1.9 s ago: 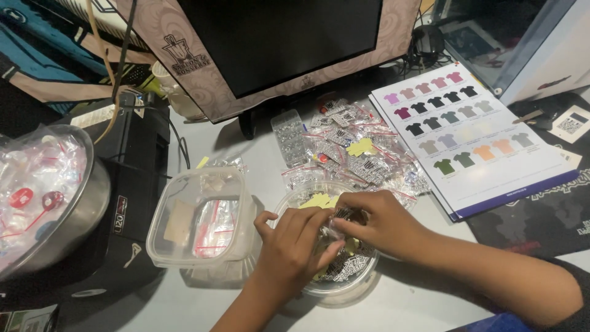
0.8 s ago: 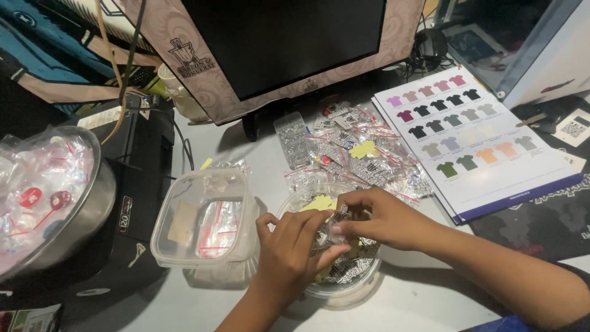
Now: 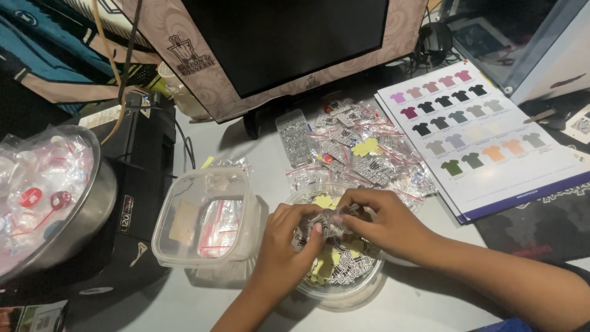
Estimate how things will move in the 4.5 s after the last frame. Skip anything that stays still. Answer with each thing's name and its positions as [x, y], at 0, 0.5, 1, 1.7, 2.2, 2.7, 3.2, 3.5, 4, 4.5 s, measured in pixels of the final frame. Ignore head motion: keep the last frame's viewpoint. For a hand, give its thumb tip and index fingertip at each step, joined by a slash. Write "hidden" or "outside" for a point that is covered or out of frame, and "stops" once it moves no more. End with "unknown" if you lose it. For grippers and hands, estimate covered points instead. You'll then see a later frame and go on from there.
left hand: [319, 226]/[321, 214] [321, 230]/[321, 220] [319, 233]/[319, 223] [323, 225]/[324, 225] [329, 233]/[323, 223] [328, 231]/[322, 213] [329, 231]/[329, 220] [321, 226]/[317, 213] [323, 226]/[319, 208] [310, 222]/[319, 203]
right hand: [333, 218]/[341, 223] [335, 222]/[337, 227] [335, 226]/[333, 231] [339, 232]/[329, 221] [336, 232]/[346, 231] [338, 219]/[347, 228] [336, 231]/[347, 230] [340, 224]/[333, 224] [338, 226]/[338, 227] [334, 221]/[346, 227]

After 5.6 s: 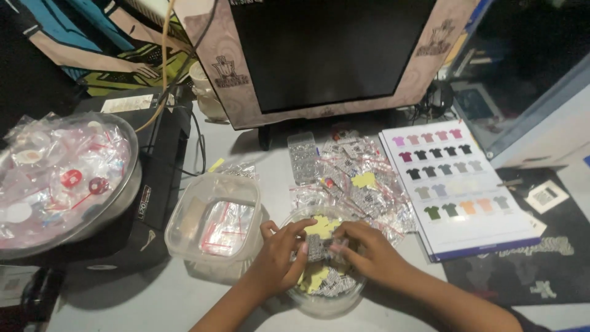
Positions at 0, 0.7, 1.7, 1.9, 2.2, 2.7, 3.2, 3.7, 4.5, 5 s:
small clear zip bag with stickers: [322, 249] [315, 246] [319, 247] [321, 247] [322, 248] [324, 250] [336, 242] [346, 229] [364, 201] [356, 202]
left hand: [305, 247]/[314, 225] [299, 248]/[305, 226] [311, 254]/[314, 232] [304, 248]/[308, 228] [302, 249]/[310, 233] [310, 251]/[313, 235] [312, 257]/[312, 239] [311, 258]/[311, 241] [283, 267]/[285, 244] [227, 238]/[225, 221]
right hand: [333, 248]/[332, 248] [326, 242]/[333, 252] [330, 245]/[333, 247] [334, 252]/[326, 244] [334, 246]/[328, 250] [335, 248]/[329, 246] [356, 227]/[347, 227] [367, 214]/[360, 209] [376, 180]/[369, 175] [365, 193]/[362, 190]

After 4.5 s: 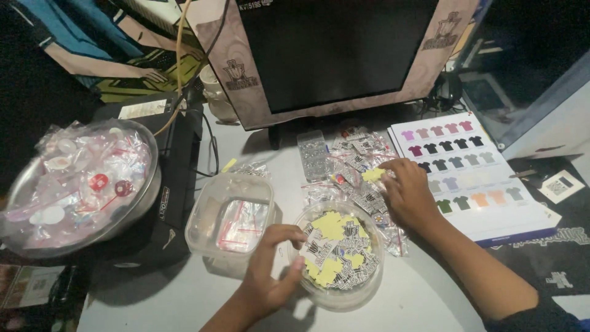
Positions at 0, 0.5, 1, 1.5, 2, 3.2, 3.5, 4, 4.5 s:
small clear zip bag with red seal: hidden hidden [243, 219] [329, 229] [334, 242] [329, 242] [331, 247] [334, 249] [335, 251]
left hand: [300, 260]/[301, 238] [244, 235]/[241, 219] [240, 205]/[241, 199] [323, 240]/[324, 226] [336, 253]/[328, 229] [328, 248]/[324, 227] [337, 260]/[330, 255] [331, 258]/[328, 259] [330, 262]/[324, 263]
right hand: [386, 176]/[379, 171] [376, 189]/[372, 186] [378, 186]/[374, 184] [362, 227]/[357, 212] [343, 254]/[343, 238] [340, 250]/[341, 246] [338, 253]/[341, 252] [339, 257]/[341, 256] [340, 259]/[348, 262]

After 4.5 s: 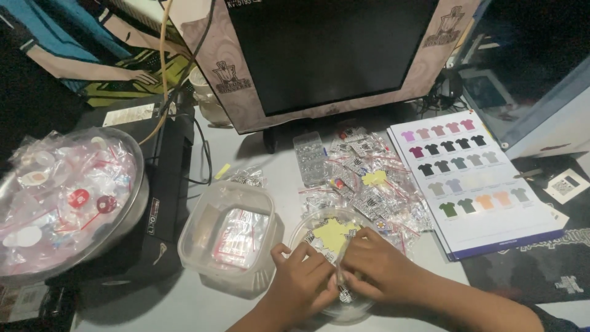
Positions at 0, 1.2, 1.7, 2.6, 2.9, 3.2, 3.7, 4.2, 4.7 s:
small clear zip bag with red seal: [336, 265] [337, 268] [339, 270] [327, 254] [327, 256] [328, 256] [324, 258] [328, 256] [331, 260]
left hand: [331, 277]/[325, 278] [331, 278]/[329, 279] [329, 282]/[321, 287] [320, 254]/[314, 256] [320, 254]/[316, 251] [319, 252]/[315, 250] [317, 251]/[314, 251] [337, 272]/[312, 228] [343, 274]/[328, 247]
right hand: [343, 274]/[351, 277] [338, 278]/[349, 278] [351, 270]/[362, 277] [349, 259]/[341, 236] [347, 257]/[339, 252] [347, 261]/[342, 264] [344, 272]/[334, 260] [352, 256]/[348, 256] [354, 255]/[350, 253]

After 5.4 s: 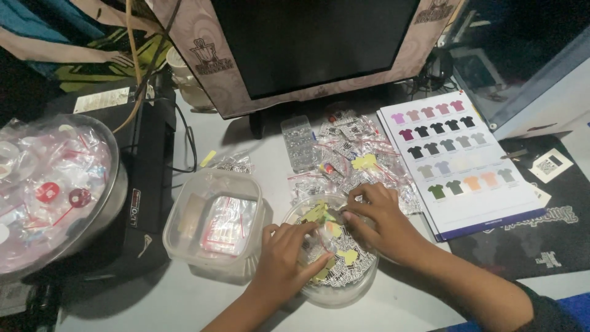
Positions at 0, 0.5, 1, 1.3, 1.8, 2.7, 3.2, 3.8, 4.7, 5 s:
small clear zip bag with red seal: [314, 247] [314, 247] [322, 251] [324, 254] [324, 253] [324, 257] [313, 243] [312, 245] [318, 247] [318, 245]
black-and-white logo sticker: [336, 216] [342, 237] [336, 242] [335, 242] [335, 243] hidden hidden hidden hidden hidden
black-and-white logo sticker: hidden hidden hidden hidden hidden hidden hidden [339, 221] [334, 236] [333, 235]
left hand: [331, 257]/[317, 229] [332, 258]/[316, 229] [341, 264]/[324, 235] [344, 261]/[326, 241] [341, 257]/[325, 233] [343, 263]/[329, 237] [328, 250]/[313, 223] [328, 250]/[313, 223] [335, 255]/[319, 228] [336, 255]/[319, 228]
right hand: [345, 217]/[338, 218] [345, 235]/[334, 229] [333, 249]/[329, 229] [329, 252]/[342, 251] [327, 250]/[335, 252] [332, 253]/[342, 251] [338, 240]/[339, 223] [344, 213]/[342, 211] [329, 237]/[333, 236] [331, 233]/[326, 229]

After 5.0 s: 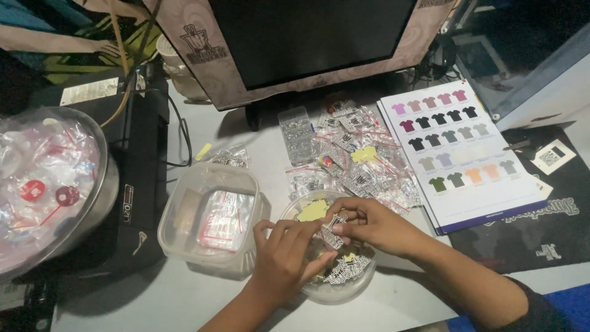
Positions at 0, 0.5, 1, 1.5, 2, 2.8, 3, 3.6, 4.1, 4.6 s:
left hand: [336, 252]/[319, 224] [339, 255]/[326, 225] [337, 257]/[326, 224] [342, 255]/[323, 227] [339, 253]/[322, 226] [318, 242]/[317, 237] [313, 238]/[312, 237] [321, 247]/[321, 235] [320, 243]/[321, 238] [321, 244]/[312, 219]
right hand: [332, 229]/[326, 225] [326, 239]/[329, 241] [326, 239]/[327, 238] [323, 240]/[337, 243] [326, 236]/[320, 242] [329, 246]/[336, 244] [332, 249]/[322, 244] [327, 248]/[342, 246] [328, 244]/[337, 245] [328, 239]/[330, 241]

